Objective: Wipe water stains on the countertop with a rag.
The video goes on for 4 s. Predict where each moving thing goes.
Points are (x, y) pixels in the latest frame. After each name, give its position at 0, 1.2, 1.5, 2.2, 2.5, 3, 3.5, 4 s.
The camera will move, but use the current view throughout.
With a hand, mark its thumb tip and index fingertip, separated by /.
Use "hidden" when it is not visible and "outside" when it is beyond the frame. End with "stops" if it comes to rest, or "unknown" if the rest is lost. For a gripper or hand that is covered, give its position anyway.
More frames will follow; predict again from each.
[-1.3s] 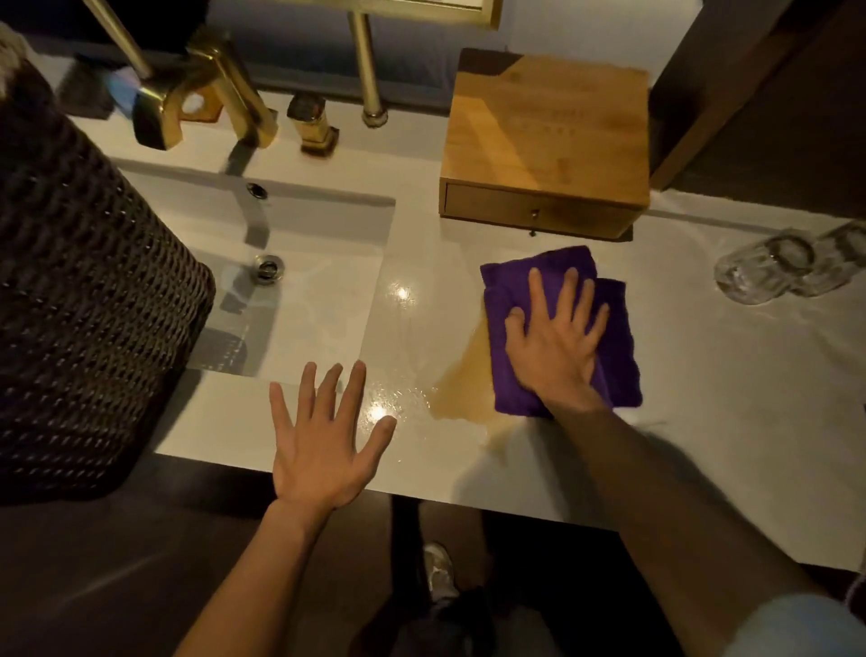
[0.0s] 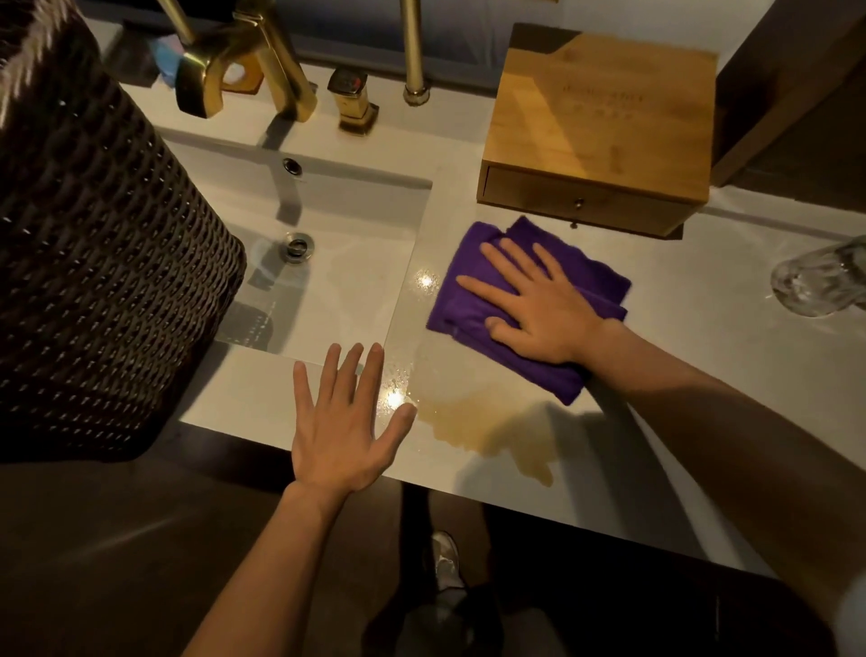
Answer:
purple rag: (528, 306) (509, 384) (601, 356) (708, 427) (703, 430) (626, 461) (582, 319) (550, 381)
right hand: (484, 318)/(463, 274) (474, 422)/(439, 369) (560, 364)/(558, 306) (674, 454)/(660, 390) (657, 451)/(650, 378) (582, 428)/(638, 402) (531, 308)/(544, 257) (498, 415)/(478, 361)

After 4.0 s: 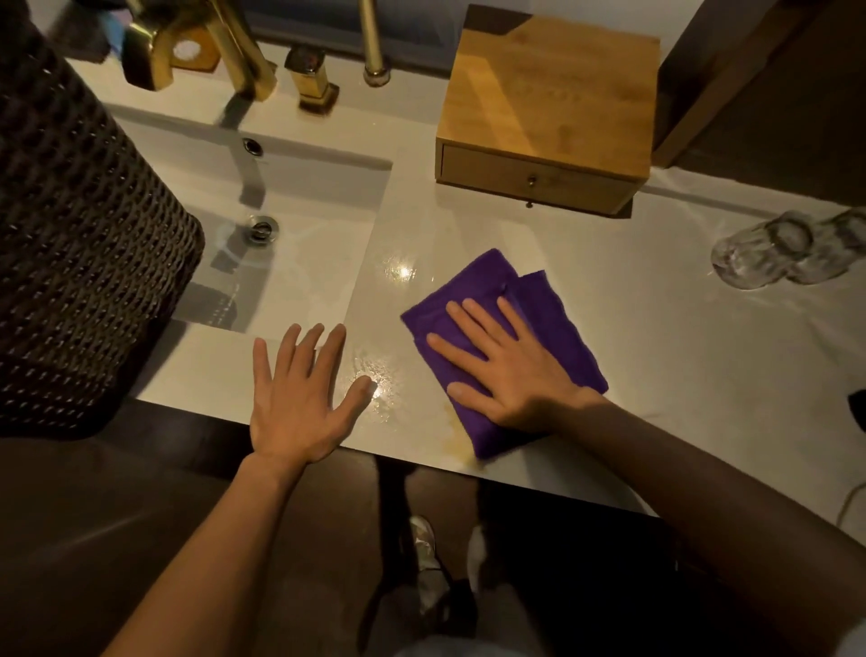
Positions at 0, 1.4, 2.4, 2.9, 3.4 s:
purple rag: (503, 351) (418, 321) (458, 354) (705, 406) (734, 399)
left hand: (364, 374)/(336, 328) (360, 376)/(313, 321) (361, 379)/(320, 324) (359, 374)/(332, 331) (360, 413)/(343, 373)
right hand: (454, 385)/(436, 334) (375, 373)/(341, 336) (404, 384)/(394, 337) (652, 389)/(661, 344) (675, 379)/(692, 339)

